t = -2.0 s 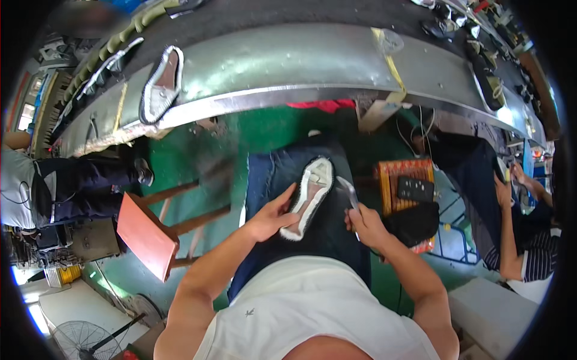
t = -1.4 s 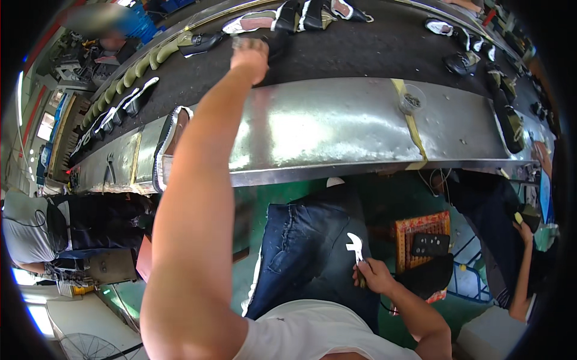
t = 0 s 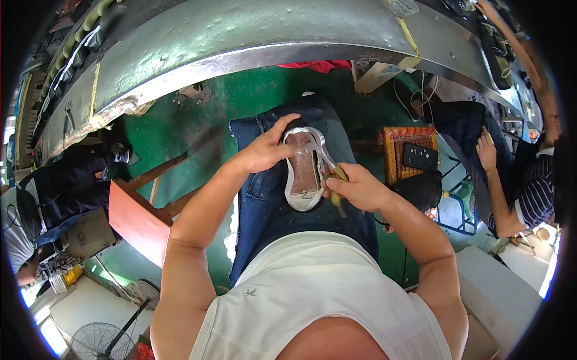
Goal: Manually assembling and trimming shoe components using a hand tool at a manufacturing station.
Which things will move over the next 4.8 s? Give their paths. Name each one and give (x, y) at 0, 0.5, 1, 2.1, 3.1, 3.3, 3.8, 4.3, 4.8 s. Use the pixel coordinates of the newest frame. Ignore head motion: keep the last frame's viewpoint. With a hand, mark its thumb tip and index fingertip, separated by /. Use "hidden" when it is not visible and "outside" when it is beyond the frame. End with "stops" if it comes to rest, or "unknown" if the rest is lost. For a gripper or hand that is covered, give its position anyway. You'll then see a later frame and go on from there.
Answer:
metal lasting pliers: (330, 164) (371, 161) (350, 157) (354, 144) (345, 163) (353, 181) (336, 194) (335, 196) (332, 197)
black shoe on a last: (303, 166) (310, 170) (320, 194) (322, 167) (312, 178) (317, 178) (324, 174) (322, 174) (330, 175)
left hand: (296, 146)/(300, 117) (307, 183)/(293, 132) (317, 210)/(326, 152) (325, 133)/(325, 136) (296, 185)/(307, 176) (305, 200)/(306, 175) (320, 209)/(299, 171) (321, 205)/(297, 173) (323, 207)/(302, 176)
right hand: (327, 180)/(322, 180) (355, 184)/(354, 173) (333, 178)/(332, 162) (330, 189)/(345, 143) (330, 192)/(331, 179) (354, 201)/(351, 187) (357, 192)/(353, 181) (354, 211)/(346, 195) (351, 211)/(366, 206)

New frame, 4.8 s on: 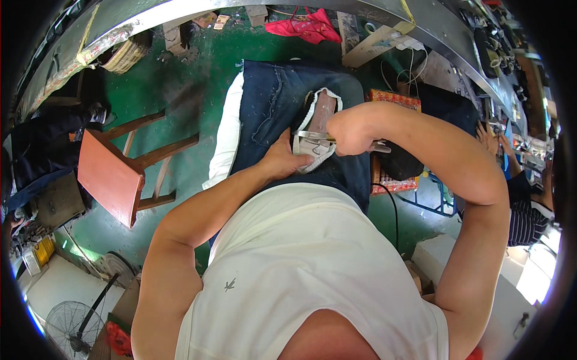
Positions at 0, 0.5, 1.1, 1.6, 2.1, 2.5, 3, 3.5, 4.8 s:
metal lasting pliers: (323, 137) (316, 143) (329, 117) (333, 114) (320, 96) (321, 116) (355, 129) (343, 135) (325, 116)
black shoe on a last: (316, 129) (304, 120) (313, 118) (310, 118) (310, 119) (305, 125) (307, 99) (303, 124) (309, 117)
left hand: (308, 158)/(287, 127) (272, 111)/(286, 122) (296, 118)/(289, 103) (303, 128)/(305, 106) (302, 133)/(297, 110) (294, 142)/(277, 120) (284, 121)/(280, 77) (294, 89)/(305, 99) (301, 116)/(299, 89)
right hand: (343, 152)/(358, 150) (321, 162)/(326, 157) (342, 131)/(344, 120) (346, 130)/(352, 129) (324, 108)/(335, 110) (329, 130)/(333, 140) (352, 152)/(347, 142) (354, 159)/(346, 145) (320, 133)/(322, 143)

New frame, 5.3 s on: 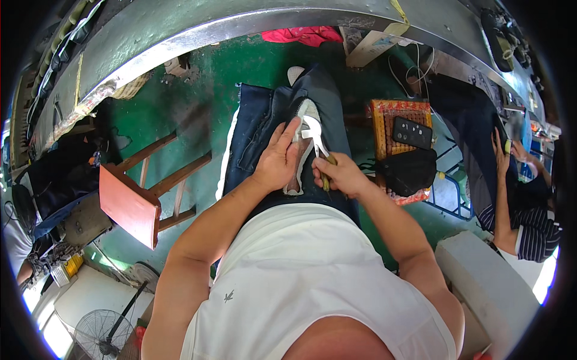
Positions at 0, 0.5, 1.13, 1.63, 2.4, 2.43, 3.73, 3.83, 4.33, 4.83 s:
metal lasting pliers: (318, 144) (317, 113) (315, 156) (377, 67) outside outside (378, 36) (332, 113) (304, 94) (313, 136)
black shoe on a last: (301, 148) (302, 152) (302, 148) (270, 123) outside outside outside outside outside hidden
black shoe on a last: hidden hidden hidden hidden hidden hidden outside (219, 82) (284, 155) (281, 142)
left hand: (294, 146)/(295, 119) (297, 148)/(304, 129) (297, 179)/(280, 133) (255, 101)/(265, 96) outside outside (162, 35)/(139, 14) (194, 57)/(188, 32) (285, 130)/(289, 94) (277, 102)/(285, 91)
right hand: (316, 160)/(316, 167) (323, 131)/(333, 147) (323, 162)/(332, 162) (375, 94)/(383, 80) outside outside (330, 80)/(332, 49) (313, 154)/(317, 118) (300, 121)/(309, 99) (311, 152)/(306, 151)

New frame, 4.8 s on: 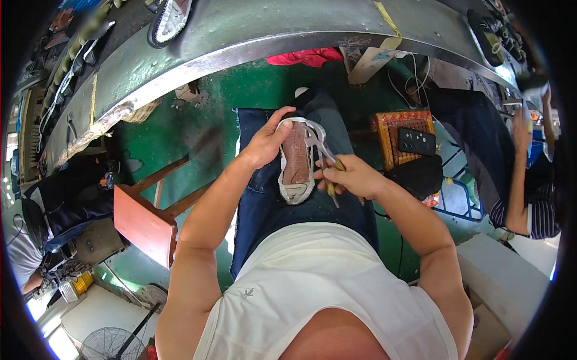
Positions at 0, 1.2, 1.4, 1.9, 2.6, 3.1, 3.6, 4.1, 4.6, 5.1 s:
metal lasting pliers: (325, 153) (338, 158) (336, 151) (342, 110) (340, 185) (321, 182) (328, 157) (336, 136) (327, 146) (366, 156)
black shoe on a last: (297, 159) (313, 194) (313, 187) (314, 150) (316, 170) (310, 170) (314, 162) (316, 161) (312, 164) (303, 148)
left hand: (290, 123)/(296, 112) (308, 212)/(304, 162) (307, 206)/(303, 154) (304, 163)/(294, 142) (308, 202)/(294, 165) (284, 163)/(296, 161) (298, 165)/(293, 147) (309, 168)/(309, 145) (303, 176)/(284, 157) (283, 171)/(284, 117)
right hand: (324, 168)/(319, 168) (320, 179)/(321, 168) (318, 202)/(321, 160) (315, 154)/(328, 125) (355, 201)/(348, 189) (342, 199)/(345, 191) (343, 174)/(345, 161) (344, 154)/(354, 158) (332, 159)/(343, 165) (363, 164)/(364, 176)

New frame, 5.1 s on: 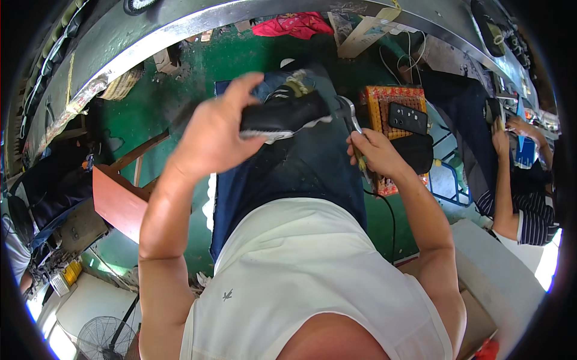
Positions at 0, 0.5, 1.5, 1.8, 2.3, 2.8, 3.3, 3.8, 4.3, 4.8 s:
metal lasting pliers: (353, 128) (340, 145) (317, 129) (310, 130) (338, 122) (315, 111) (318, 118) (333, 121) (330, 113) (324, 107)
black shoe on a last: (284, 112) (294, 135) (298, 131) (297, 133) (302, 132) (300, 134) (302, 136) (283, 60) hidden outside
black shoe on a last: (141, 4) (141, 4) (141, 4) (141, 4) (141, 4) (141, 4) (141, 4) (141, 4) outside outside
left hand: (262, 140)/(264, 80) (280, 149)/(276, 130) (290, 133)/(276, 108) (289, 134)/(278, 105) (296, 136)/(302, 113) (295, 143)/(274, 110) (295, 168)/(279, 122) (283, 25)/(285, 31) unknown
right hand: (350, 135)/(351, 148) (349, 169)/(341, 159) (321, 151)/(324, 153) (309, 145)/(310, 154) (335, 136)/(335, 148) (318, 131)/(326, 139) (320, 135)/(328, 141) (337, 122)/(327, 139) (336, 112)/(324, 133) (330, 109)/(319, 128)

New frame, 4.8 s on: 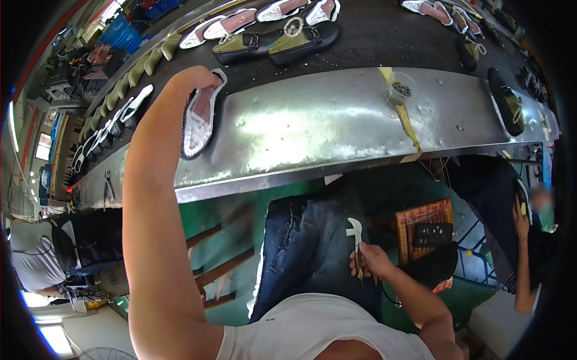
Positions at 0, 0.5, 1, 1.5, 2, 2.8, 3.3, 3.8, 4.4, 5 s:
metal lasting pliers: (357, 241) (354, 248) (333, 268) (320, 252) (335, 239) (357, 230) (335, 290) (331, 288) (332, 281) (348, 275)
black shoe on a last: (202, 112) (290, 260) (314, 291) (313, 275) (322, 265) (329, 268) (330, 263) (329, 261) (329, 267) (332, 254)
left hand: (219, 87)/(210, 85) (292, 257)/(277, 214) (313, 300)/(298, 276) (316, 286)/(297, 255) (299, 244)/(302, 234) (309, 275)/(321, 265) (324, 293)/(318, 261) (327, 292)/(316, 260) (305, 272)/(321, 260) (311, 255)/(316, 248)
right hand: (362, 243)/(352, 259) (348, 270)/(347, 262) (322, 287)/(325, 272) (312, 283)/(314, 255) (330, 279)/(326, 246) (350, 258)/(346, 242) (353, 300)/(347, 283) (353, 298)/(343, 284) (352, 293)/(360, 285) (358, 291)/(359, 281)

